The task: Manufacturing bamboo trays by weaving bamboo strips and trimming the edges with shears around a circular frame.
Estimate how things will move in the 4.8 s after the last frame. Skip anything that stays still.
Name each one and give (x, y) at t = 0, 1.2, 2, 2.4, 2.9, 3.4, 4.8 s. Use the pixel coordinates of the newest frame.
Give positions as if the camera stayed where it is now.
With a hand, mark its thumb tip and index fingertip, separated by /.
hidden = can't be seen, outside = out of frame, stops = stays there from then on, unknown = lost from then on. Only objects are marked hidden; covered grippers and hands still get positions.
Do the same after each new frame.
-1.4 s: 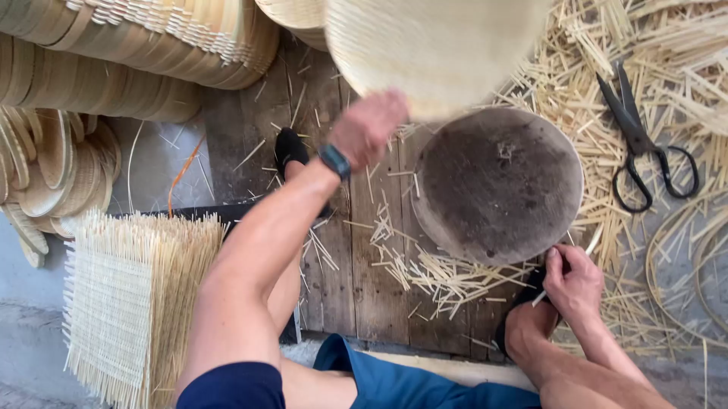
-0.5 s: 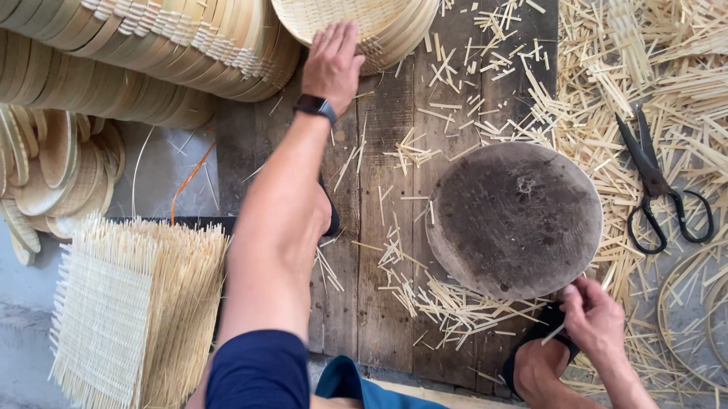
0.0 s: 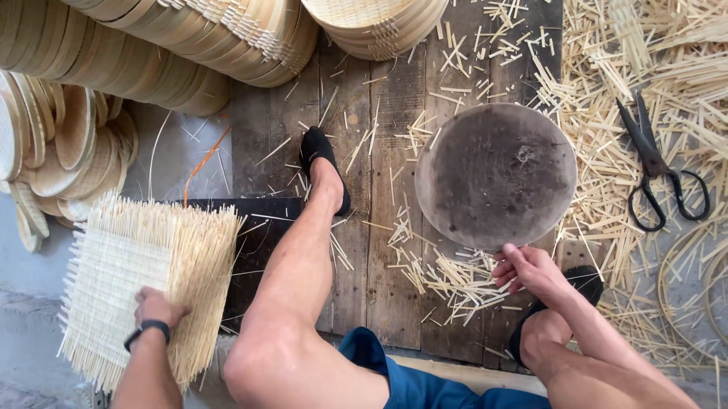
square woven bamboo mat: (119, 293) (142, 285) (489, 181) (497, 168) (494, 164) (496, 155) (500, 156)
left hand: (191, 307)/(139, 290) (194, 309)/(161, 294) (446, 255)/(464, 244) (393, 168)/(356, 146) (404, 173)/(399, 166) (459, 249)/(493, 191) (488, 212)/(478, 166)
right hand: (507, 246)/(497, 259) (512, 261)/(504, 266) (671, 181)/(590, 180) (569, 194)/(572, 182) (567, 191)/(576, 175) (565, 188)/(571, 174) outside

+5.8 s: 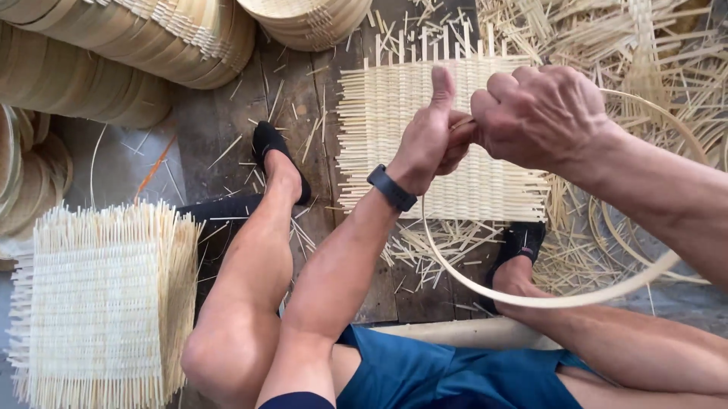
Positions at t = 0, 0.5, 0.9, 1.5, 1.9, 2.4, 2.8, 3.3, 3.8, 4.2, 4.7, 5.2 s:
square woven bamboo mat: (441, 136) (441, 136) (441, 136) (441, 136) (441, 136) (441, 136) (441, 136) (441, 136) (455, 125) stops
thin bamboo hoop: (563, 199) (480, 81) (471, 130) (432, 129) (433, 129) (433, 132) (438, 130) (439, 144) (452, 137) (451, 134) (446, 137) (445, 142)
left hand: (429, 71)/(441, 140) (323, 82)/(351, 80) (360, 64)/(368, 90) (355, 131)/(352, 122) (360, 139)/(354, 128) (361, 143)/(355, 133) (365, 143)/(358, 133) (365, 158)/(359, 147) (417, 65)/(405, 76) (420, 62)/(406, 73) (420, 68)/(407, 76) (419, 70)/(405, 78)
right hand: (475, 108)/(519, 115) (633, 19)/(581, 51) (555, 62)/(544, 73) (505, 125)/(503, 99) (503, 118)/(509, 106) (498, 120)/(508, 119) (503, 114)/(512, 114) (504, 135)/(511, 133) (442, 190)/(421, 155) (421, 210)/(424, 155) (432, 212)/(421, 159) (434, 214)/(418, 155)

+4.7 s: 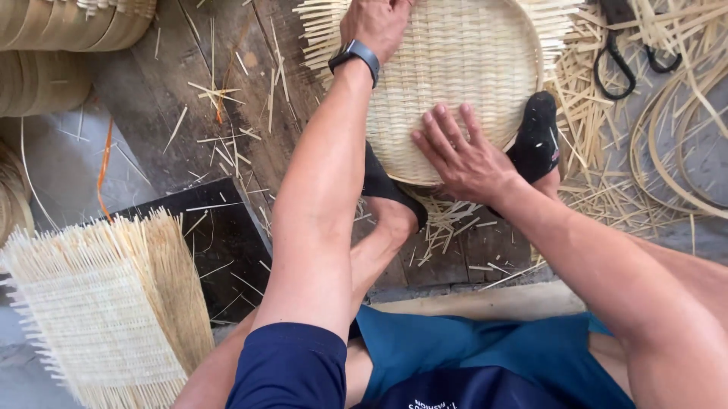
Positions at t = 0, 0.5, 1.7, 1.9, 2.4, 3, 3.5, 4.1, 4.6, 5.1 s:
square woven bamboo mat: (449, 82) (451, 88) (451, 88) (452, 90) (446, 87) (440, 89) (434, 88) (438, 88) (429, 96) (424, 65)
thin bamboo hoop: (449, 84) (448, 91) (450, 90) (452, 93) (444, 90) (438, 95) (433, 92) (437, 89) (429, 96) (424, 65)
left hand: outside/(391, 2) outside/(389, 6) outside outside/(394, 2) outside outside outside/(399, 6) outside/(394, 3) (349, 12)/(359, 39) (280, 96)/(288, 102)
right hand: (435, 190)/(417, 129) (438, 196)/(412, 126) (418, 217)/(435, 149) (422, 183)/(415, 133) (428, 168)/(412, 136) (427, 70)/(431, 40) outside outside/(492, 29) outside/(507, 22) unknown

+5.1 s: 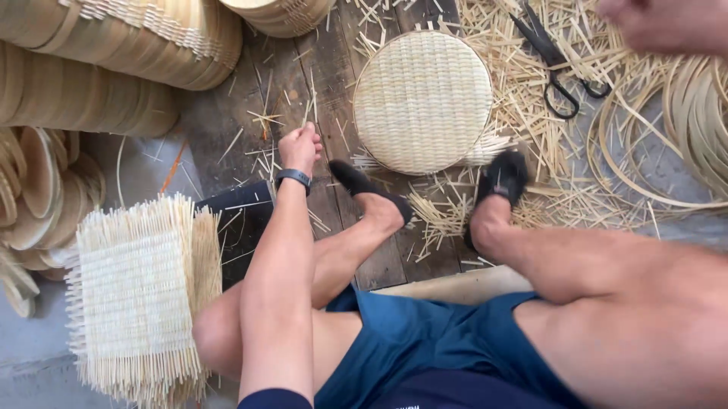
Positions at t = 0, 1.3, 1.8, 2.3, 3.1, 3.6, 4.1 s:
square woven bamboo mat: (422, 102) (423, 132) (422, 123) (419, 126) (416, 121) (426, 120) (427, 123)
round dark wooden mold: hidden (425, 120) (426, 110) (420, 115) (416, 108) (428, 108) (430, 111)
large black shears: (554, 59) (545, 62) (564, 77) (498, 77) (551, 115) (513, 100) (503, 74)
left hand: (311, 124)/(316, 130) (426, 99)/(389, 86) (459, 103)/(402, 81) (444, 102)/(405, 93) (447, 118)/(377, 80) (458, 110)/(388, 83) (458, 117)/(391, 81)

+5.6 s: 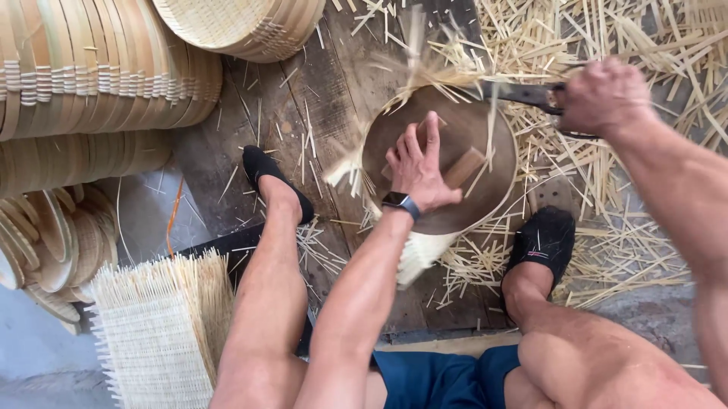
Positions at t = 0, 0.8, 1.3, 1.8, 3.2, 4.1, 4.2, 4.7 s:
large black shears: (541, 97) (530, 97) (524, 94) (510, 91) (526, 94) (524, 100) (527, 97) (598, 20)
left hand: (460, 192)/(428, 108) (460, 122)/(378, 151) (482, 147)/(404, 114) (485, 175)/(426, 110) (447, 185)/(453, 136) (427, 206)/(464, 158) (426, 207)/(465, 157) (451, 152)/(403, 151)
right hand: (562, 100)/(592, 90) (547, 118)/(584, 92) (557, 101)/(574, 72) (562, 93)/(564, 80) (574, 89)/(589, 89) (557, 101)/(588, 101) (558, 100)/(589, 92) (589, 39)/(620, 46)

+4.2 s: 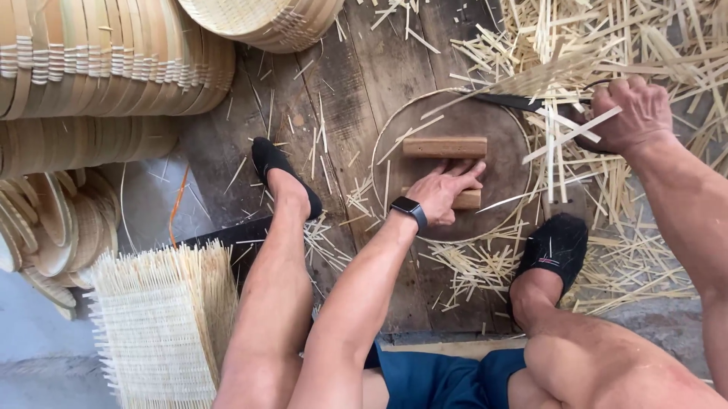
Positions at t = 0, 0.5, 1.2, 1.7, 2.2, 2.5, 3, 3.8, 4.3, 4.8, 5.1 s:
large black shears: (548, 108) (626, 36) (563, 123) (555, 121) (529, 123) (556, 125) (558, 116) (614, 63) stops
left hand: (440, 213)/(483, 165) (469, 159)/(421, 155) (491, 159)/(423, 125) (494, 162)/(427, 127) (494, 162)/(424, 128) (488, 176)/(432, 127) (481, 195)/(450, 129) (457, 96)/(451, 86) (492, 102)/(481, 97) (387, 140)/(382, 137) (383, 148)/(376, 152)
right hand: (579, 113)/(610, 107) (615, 54)/(645, 62) (545, 147)/(576, 173) (542, 140)/(579, 165) (536, 149)/(587, 126) (570, 139)/(603, 135) (571, 129)/(601, 118) (560, 129)/(582, 105) (522, 159)/(533, 158) (510, 188)/(538, 193) (511, 191)/(536, 196)

